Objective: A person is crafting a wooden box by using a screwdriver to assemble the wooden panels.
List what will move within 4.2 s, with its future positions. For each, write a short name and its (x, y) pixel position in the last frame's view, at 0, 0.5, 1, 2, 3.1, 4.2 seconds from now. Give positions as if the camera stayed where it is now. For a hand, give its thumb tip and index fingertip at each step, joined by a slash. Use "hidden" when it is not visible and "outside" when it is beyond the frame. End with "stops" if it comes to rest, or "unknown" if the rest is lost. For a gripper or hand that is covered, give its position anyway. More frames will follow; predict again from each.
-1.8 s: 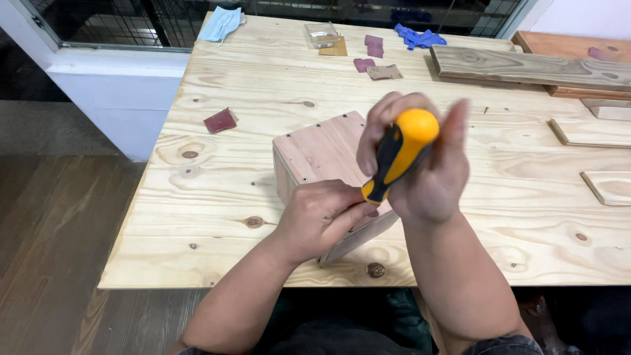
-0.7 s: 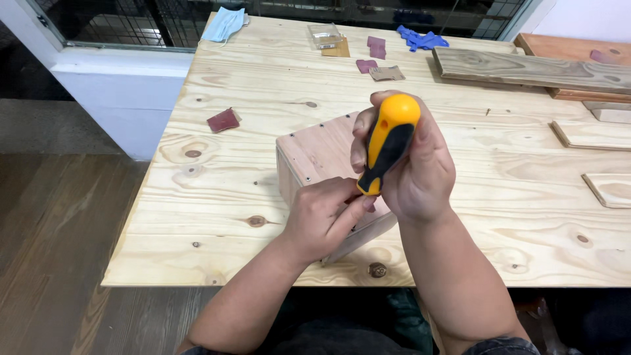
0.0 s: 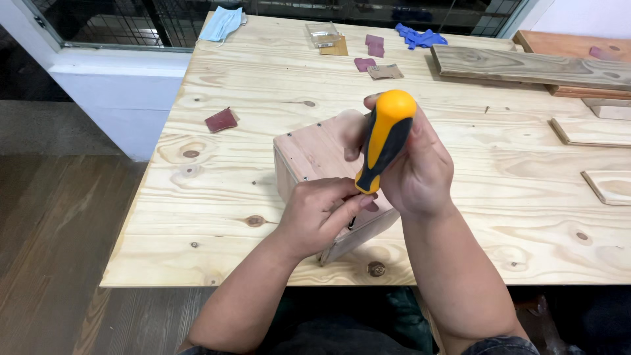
yellow and black screwdriver: (378, 160) (381, 159) (375, 158) (378, 157) (388, 160) (524, 164)
left hand: (366, 197)/(371, 199) (366, 199)/(374, 198) (365, 199)/(369, 202) (368, 202)/(354, 205) (367, 204)/(366, 201) (361, 226)/(340, 225)
right hand: (413, 125)/(370, 104) (415, 138)/(361, 101) (401, 143)/(364, 103) (393, 153)/(376, 105) (404, 153)/(373, 97) (550, 155)/(545, 109)

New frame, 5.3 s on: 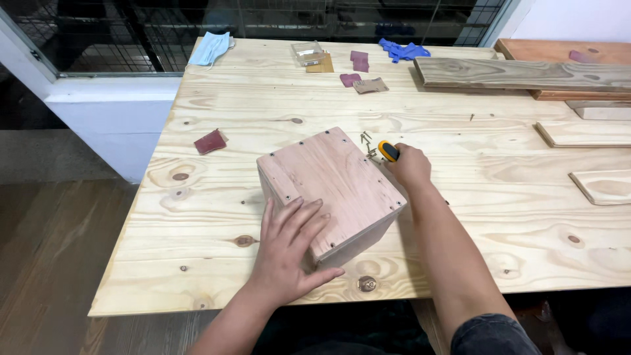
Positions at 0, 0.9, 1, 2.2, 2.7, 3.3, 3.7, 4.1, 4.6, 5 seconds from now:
yellow and black screwdriver: (402, 162) (464, 147) (462, 146) (440, 138) (442, 139) (443, 140) (446, 143) (441, 139) (441, 139) (435, 137)
left hand: (343, 272)/(328, 220) (335, 252)/(323, 219) stops
right hand: (388, 164)/(393, 159) (539, 116)/(478, 110) (531, 113)/(470, 112) (514, 98)/(437, 114) (484, 80)/(441, 106) (507, 82)/(446, 119) (508, 88)/(451, 108) (494, 105)/(445, 100) (483, 107)/(445, 102) (486, 98)/(428, 85)

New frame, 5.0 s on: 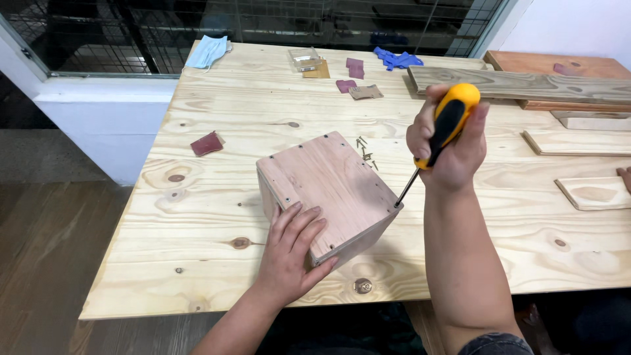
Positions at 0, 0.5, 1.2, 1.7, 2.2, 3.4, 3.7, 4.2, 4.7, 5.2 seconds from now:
left hand: (336, 258)/(325, 225) (331, 258)/(326, 217) (494, 113)/(461, 100) (485, 111)/(477, 93) (486, 112)/(476, 92) (465, 121)/(472, 80) (449, 117)/(481, 69) (463, 111)/(469, 78) (474, 117)/(471, 77) (466, 112)/(489, 68)
right hand: (485, 106)/(429, 93) (484, 117)/(439, 99) (413, 136)/(444, 98) (441, 136)/(458, 94) (431, 138)/(459, 95) (441, 135)/(443, 125) (459, 131)/(434, 101) (454, 135)/(451, 96) (428, 138)/(444, 115) (443, 139)/(437, 101)

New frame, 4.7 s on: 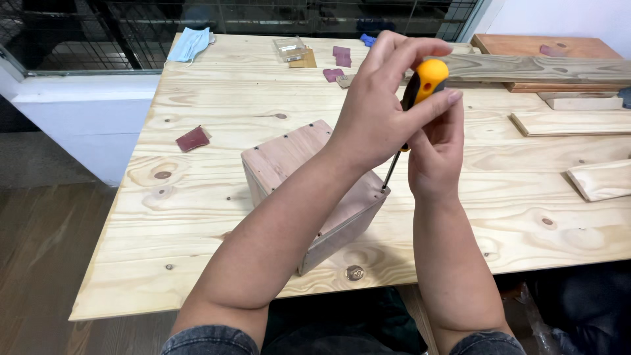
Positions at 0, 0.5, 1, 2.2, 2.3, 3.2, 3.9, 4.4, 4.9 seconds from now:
yellow and black screwdriver: (411, 121) (416, 119) (421, 122) (428, 126) (427, 127) (420, 124) (406, 109) (375, 98) (340, 89)
small metal screw: (384, 187) (383, 187) (383, 188) (383, 189) (383, 189) (383, 190) (386, 181) (374, 169) (399, 136)
left hand: (452, 92)/(448, 52) (444, 88)/(465, 41) (438, 102)/(453, 55) (447, 110)/(462, 50) (450, 111)/(469, 55) (440, 104)/(454, 60) (424, 82)/(423, 34) (382, 69)/(368, 21) (333, 67)/(310, 14)
right hand: (410, 118)/(426, 94) (425, 118)/(419, 81) (446, 115)/(412, 93) (441, 120)/(407, 97) (439, 123)/(410, 91) (444, 117)/(419, 87) (410, 155)/(402, 124) (373, 177)/(374, 174) (395, 142)/(399, 140)

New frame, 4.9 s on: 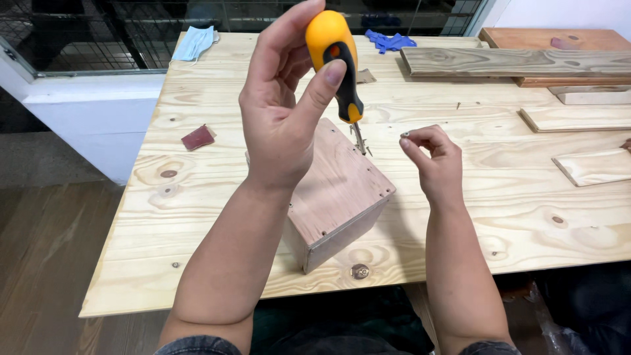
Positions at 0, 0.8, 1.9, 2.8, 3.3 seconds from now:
yellow and black screwdriver: (345, 89) (332, 99) (306, 171) stops
small metal screw: (405, 135) (371, 155) hidden hidden hidden
wooden box side panel: (347, 234) (347, 234) (347, 234) (345, 235) (353, 247)
left hand: (338, 66)/(314, 12) (326, 81)/(302, 34) (350, 172)/(373, 156) (312, 257)/(294, 264) (318, 255)/(304, 269)
right hand: (402, 141)/(406, 139) (379, 157)/(370, 155) (386, 206)/(382, 193) (374, 215)/(375, 206) (379, 210)/(375, 193)

